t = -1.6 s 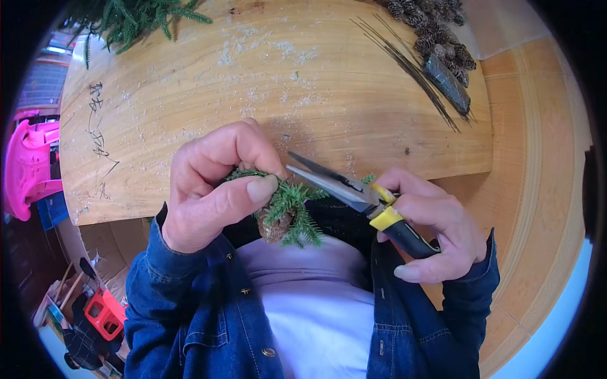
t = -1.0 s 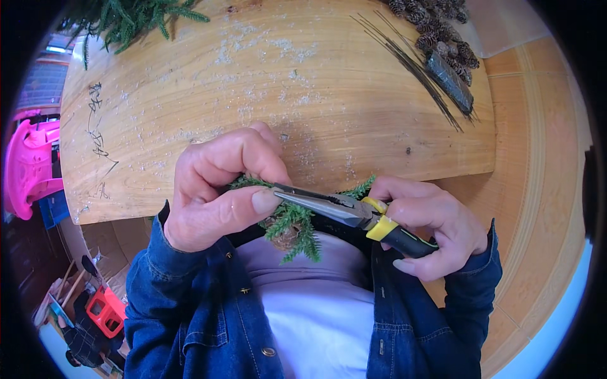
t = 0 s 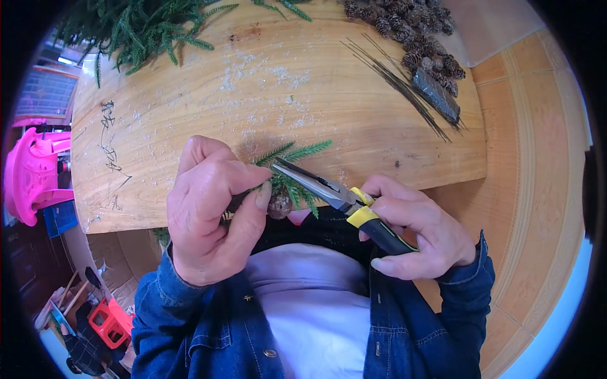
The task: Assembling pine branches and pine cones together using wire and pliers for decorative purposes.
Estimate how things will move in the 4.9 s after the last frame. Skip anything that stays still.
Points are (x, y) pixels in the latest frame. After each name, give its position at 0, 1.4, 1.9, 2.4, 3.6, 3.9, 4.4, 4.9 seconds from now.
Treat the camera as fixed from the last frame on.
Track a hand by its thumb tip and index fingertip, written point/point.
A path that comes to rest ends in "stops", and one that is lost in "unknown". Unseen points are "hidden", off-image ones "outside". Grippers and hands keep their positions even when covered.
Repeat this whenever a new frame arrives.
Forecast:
yellow and black needle-nose pliers: (355, 206) (379, 116) stops
pine sprig with attached cone: (284, 185) (92, 170) stops
thin brown wire: hidden hidden hidden hidden (410, 113) (434, 132) (410, 148) (327, 187)
small frosted pine cone: hidden hidden hidden hidden hidden hidden (352, 106) (314, 177)
left hand: (259, 191)/(262, 178) (86, 179)/(75, 159) (177, 168)/(191, 126) (356, 52)/(360, 48) (316, 21)/(309, 19) (368, 24)/(358, 15) (353, 122)/(355, 99) (320, 196)/(313, 163)
right hand: (383, 273)/(369, 237) (394, 146)/(406, 127) (417, 105)/(419, 103) (423, 110)/(424, 108) (423, 136)/(424, 125) (442, 148)/(441, 141) (415, 168)/(422, 156) (355, 213)/(358, 204)

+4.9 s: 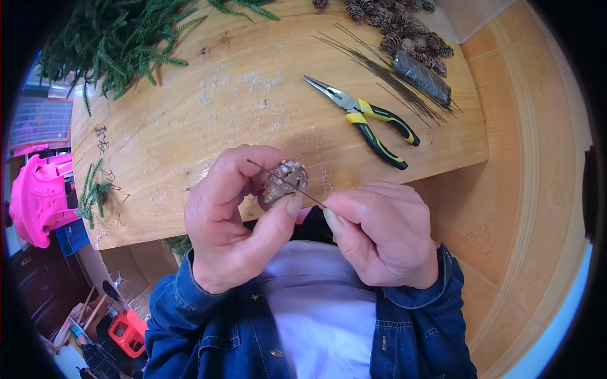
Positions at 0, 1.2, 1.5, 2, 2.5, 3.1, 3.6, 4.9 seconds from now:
thin brown wire: (299, 190) (298, 195) (303, 207) (297, 198) (304, 199) (299, 191) (308, 184) (304, 193)
small frosted pine cone: (285, 182) (287, 196) (292, 205) (296, 195) (296, 191) (290, 190) (297, 190) (300, 186)
left hand: (293, 199)/(281, 168) (287, 210)/(277, 190) (298, 208)/(286, 193) (298, 199)/(290, 185) (304, 212)/(290, 181) (293, 201)/(284, 176) (299, 204)/(290, 177) (277, 177)/(301, 160)
right hand: (332, 214)/(331, 205) (341, 227)/(337, 221) (331, 236)/(330, 227) (316, 228)/(315, 219) (335, 221)/(331, 214) (327, 212)/(324, 203) (333, 205)/(324, 177) (321, 220)/(324, 210)

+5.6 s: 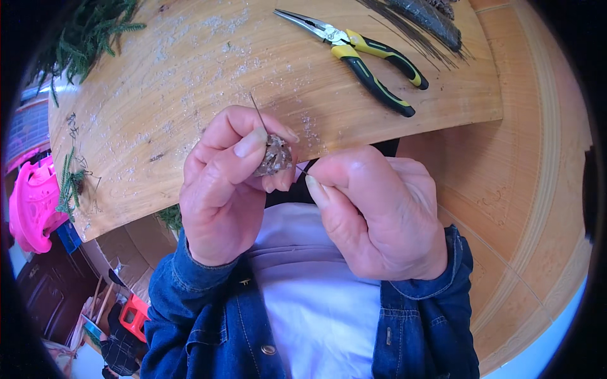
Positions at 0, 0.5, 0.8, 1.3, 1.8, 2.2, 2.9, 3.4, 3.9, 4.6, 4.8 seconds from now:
thin brown wire: (280, 152) (300, 152) (310, 153) (316, 179) (324, 179) (324, 172) (327, 170) (325, 162) (333, 171) (362, 181) (356, 192)
small frosted pine cone: (274, 155) (304, 159) (306, 157) (311, 180) (315, 181) (318, 176) (318, 175) (325, 168) (338, 181) (338, 206) (338, 213)
left hand: (242, 136)/(279, 130) (299, 159)/(307, 135) (311, 168)/(311, 137) (310, 192)/(314, 163) (314, 193)/(316, 162) (317, 184)/(297, 115) (310, 167)/(313, 133) (311, 147)/(325, 141) (318, 165)/(334, 157) (336, 203)/(345, 180) (339, 220)/(344, 197)
right hand: (319, 187)/(320, 184) (329, 184)/(327, 175) (339, 186)/(338, 176) (349, 178)/(356, 158) (316, 141)/(338, 152) (317, 125)/(343, 146) (334, 127)/(353, 152) (362, 168)/(366, 159) (350, 218)/(368, 206) (367, 204)/(386, 206) (398, 198)/(405, 188)

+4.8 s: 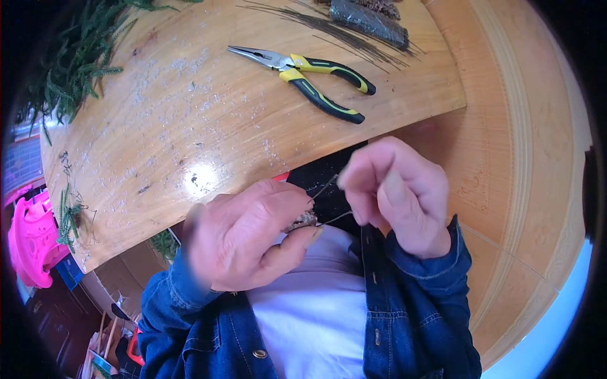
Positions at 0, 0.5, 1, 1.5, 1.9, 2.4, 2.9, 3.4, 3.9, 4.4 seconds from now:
thin brown wire: (315, 199) (302, 201) (303, 202) (295, 194) (288, 200) (282, 192) (277, 184) (271, 176) (278, 174) (286, 172)
small frosted pine cone: (302, 220) (292, 220) (289, 207) (272, 200) (263, 209) (259, 221) (256, 233) (263, 221) (269, 211) (273, 201)
left hand: (305, 227)/(303, 205) (298, 231)/(292, 199) (288, 222)/(284, 195) (281, 209)/(284, 194) (265, 220)/(278, 208) (255, 224)/(269, 214) (256, 245)/(272, 232) (266, 220)/(265, 199) (277, 231)/(275, 207) (273, 209)/(267, 192)
right hand: (349, 198)/(358, 188) (295, 199)/(305, 194) (296, 196)/(305, 194) (294, 203)/(302, 197) (284, 229)/(290, 212) (277, 217)/(262, 217) (289, 230)/(285, 226) (277, 208)/(301, 215) (283, 208)/(302, 212) (276, 188)/(310, 199)

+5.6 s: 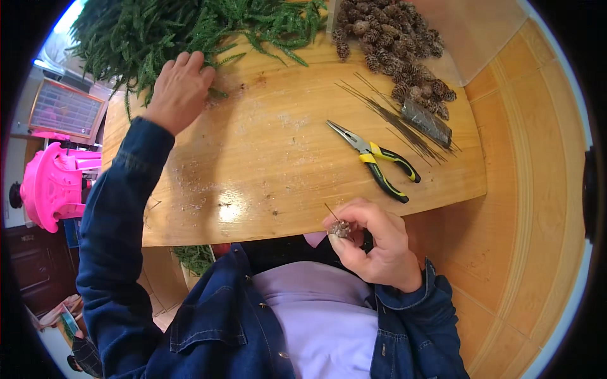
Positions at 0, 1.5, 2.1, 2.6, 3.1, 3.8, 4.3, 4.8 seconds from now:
thin brown wire: (333, 215) (381, 157) (433, 194) (377, 187) (398, 174) hidden hidden (328, 211)
small frosted pine cone: (341, 230) (366, 181) (404, 205) (349, 216) (384, 195) (380, 191) (381, 230) (331, 230)
green forked pine branch: hidden (298, 172) (292, 186) (317, 187) (329, 188) (329, 189) (299, 185) (303, 202)
left hand: (199, 82)/(203, 75) (229, 185)/(272, 149) (263, 195)/(268, 172) (305, 195)/(300, 162) (265, 192)/(310, 183) (287, 208)/(309, 182) (283, 195)/(277, 181) (280, 208)/(279, 186)
right hand: (336, 237)/(337, 221) (386, 166)/(355, 159) (420, 200)/(404, 180) (367, 207)/(341, 187) (403, 181)/(373, 171) (401, 180)/(376, 177) (383, 232)/(384, 211) (325, 242)/(331, 219)

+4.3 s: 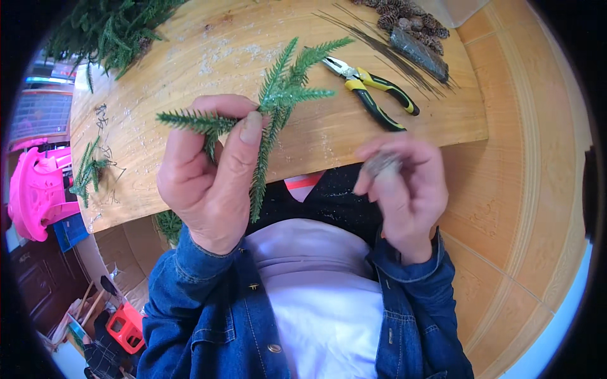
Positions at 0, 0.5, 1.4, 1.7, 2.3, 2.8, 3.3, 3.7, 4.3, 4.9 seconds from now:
thin brown wire: hidden (313, 146) (360, 129) (391, 134) (331, 180) hidden hidden hidden (299, 137) (302, 143)
small frosted pine cone: (382, 165) (318, 169) (350, 160) (356, 157) (342, 200) (322, 183) (316, 164) (316, 171) (323, 175) hidden
green forked pine branch: (270, 106) (277, 126) (305, 132) (307, 127) (287, 125) (289, 146) (304, 148) (306, 153) (315, 159) (320, 160)
left hand: (250, 122)/(241, 105) (245, 135)/(243, 110) (262, 151)/(285, 105) (274, 147)/(282, 118) (264, 147)/(264, 126) (273, 173)/(266, 147) (290, 172)/(291, 155) (282, 170)/(292, 154) (307, 171)/(305, 153) (306, 177)/(307, 157)
right hand: (385, 166)/(383, 141) (312, 186)/(318, 155) (361, 163)/(346, 131) (359, 163)/(355, 135) (332, 218)/(339, 184) (317, 198)/(327, 172) (312, 183)/(331, 116) (309, 187)/(324, 120) (315, 193)/(328, 133) (310, 196)/(317, 135)

